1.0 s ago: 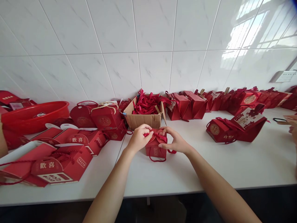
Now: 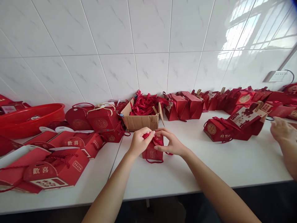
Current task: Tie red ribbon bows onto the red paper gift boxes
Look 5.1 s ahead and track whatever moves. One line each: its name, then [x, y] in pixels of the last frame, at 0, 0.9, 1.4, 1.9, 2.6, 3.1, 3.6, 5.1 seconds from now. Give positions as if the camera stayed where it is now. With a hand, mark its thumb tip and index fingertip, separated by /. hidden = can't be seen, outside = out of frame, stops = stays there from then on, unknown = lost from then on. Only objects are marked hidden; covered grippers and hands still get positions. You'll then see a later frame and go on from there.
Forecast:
small red gift box with cord handle: [153, 149] [153, 148] [153, 149] [151, 147] [155, 151] [155, 147] [156, 148] [152, 141]
red satin ribbon: [154, 136] [153, 136] [152, 136] [151, 135] [155, 138] [155, 134] [156, 136] [153, 127]
left hand: [154, 133]/[152, 139] [148, 131]/[142, 138] [148, 131]/[142, 138] [146, 131]/[140, 138] [152, 117]/[152, 121] [145, 127]/[150, 126] [148, 131]/[151, 133] [151, 96]/[149, 100]
right hand: [155, 149]/[154, 137] [156, 146]/[159, 139] [159, 138]/[164, 143] [161, 138]/[170, 143] [181, 113]/[178, 120] [176, 102]/[166, 107] [173, 100]/[167, 105] [165, 99]/[160, 98]

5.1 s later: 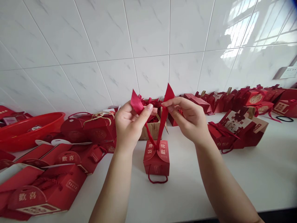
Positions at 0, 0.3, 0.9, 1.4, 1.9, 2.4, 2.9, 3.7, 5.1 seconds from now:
small red gift box with cord handle: [156, 159] [157, 159] [157, 159] [156, 164] [158, 165] [160, 163] [160, 161] [160, 162] [158, 167]
left hand: [153, 105]/[150, 110] [148, 102]/[150, 109] [155, 132]/[157, 128] [155, 147]/[157, 147] [157, 148]/[159, 148] [155, 146]/[154, 145] [153, 142]/[146, 149] [151, 151]/[144, 158] [160, 145]/[163, 138]
right hand: [170, 108]/[164, 107] [170, 107]/[163, 107] [199, 98]/[193, 95] [161, 139]/[157, 136] [157, 149]/[165, 153] [163, 146]/[178, 148] [164, 143]/[177, 149] [168, 137]/[180, 144] [165, 149]/[159, 147]

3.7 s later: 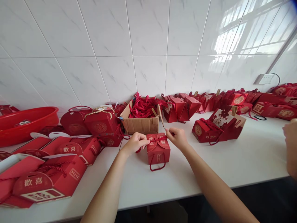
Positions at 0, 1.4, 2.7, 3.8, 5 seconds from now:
small red gift box with cord handle: [158, 149] [158, 151] [163, 149] [163, 150] [166, 153]
red satin ribbon: [157, 140] [159, 137] [162, 130] [158, 131] [161, 136]
left hand: [150, 142]/[143, 148] [158, 135]/[161, 130] [157, 128]/[157, 128] [155, 128]/[156, 130] [150, 141]/[147, 149]
right hand: [165, 130]/[175, 136] [163, 138]/[157, 137] [165, 131]/[166, 137] [159, 135]/[157, 136] [163, 136]/[162, 139]

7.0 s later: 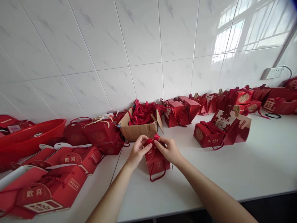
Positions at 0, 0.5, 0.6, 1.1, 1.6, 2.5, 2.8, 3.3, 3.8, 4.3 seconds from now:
red satin ribbon: [154, 141] [154, 141] [153, 141] [152, 143] [150, 144] [151, 144] [151, 144] [151, 145] [152, 147] [152, 147]
left hand: [152, 144]/[150, 141] [153, 144]/[153, 143] [153, 145]/[153, 141] [150, 144]/[150, 144] [152, 145]/[153, 144] [151, 146]/[152, 145] [151, 145]/[151, 146] [150, 145]/[150, 143] [149, 146]/[149, 148] [149, 148]/[148, 149]
right hand: [154, 141]/[155, 149] [154, 141]/[157, 143] [153, 142]/[155, 143] [153, 142]/[157, 141] [153, 143]/[153, 142] [154, 146]/[153, 147] [152, 145]/[153, 150] [153, 144]/[152, 152] [151, 147]/[150, 149] [151, 147]/[151, 149]

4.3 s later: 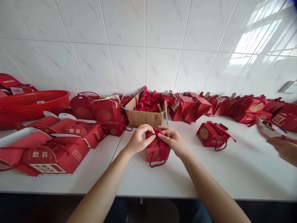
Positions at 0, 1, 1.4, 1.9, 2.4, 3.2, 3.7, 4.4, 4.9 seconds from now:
left hand: [155, 135]/[154, 136] [152, 134]/[153, 137] [154, 132]/[153, 138] [157, 136]/[153, 139] [157, 135]/[156, 138] [157, 138]/[151, 143] [156, 139]/[147, 143] stops
right hand: [158, 134]/[156, 136] [158, 134]/[159, 136] [159, 133]/[158, 136] [159, 133]/[159, 136] [159, 133]/[159, 137] [163, 127]/[164, 129] [171, 130]/[169, 121] [170, 125]/[175, 138] [164, 113]/[167, 117]

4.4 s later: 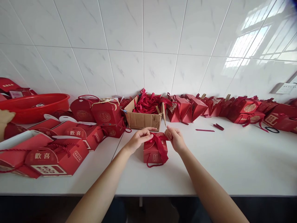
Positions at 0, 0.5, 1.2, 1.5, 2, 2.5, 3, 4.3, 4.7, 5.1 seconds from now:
right hand: [167, 126]/[172, 138] [161, 114]/[164, 118] [157, 134]/[155, 135] [155, 133]/[153, 132] [155, 134]/[156, 134] [156, 133]/[155, 130] [160, 130]/[155, 134] [164, 131]/[158, 134] [163, 132]/[162, 132] [164, 129]/[164, 129]

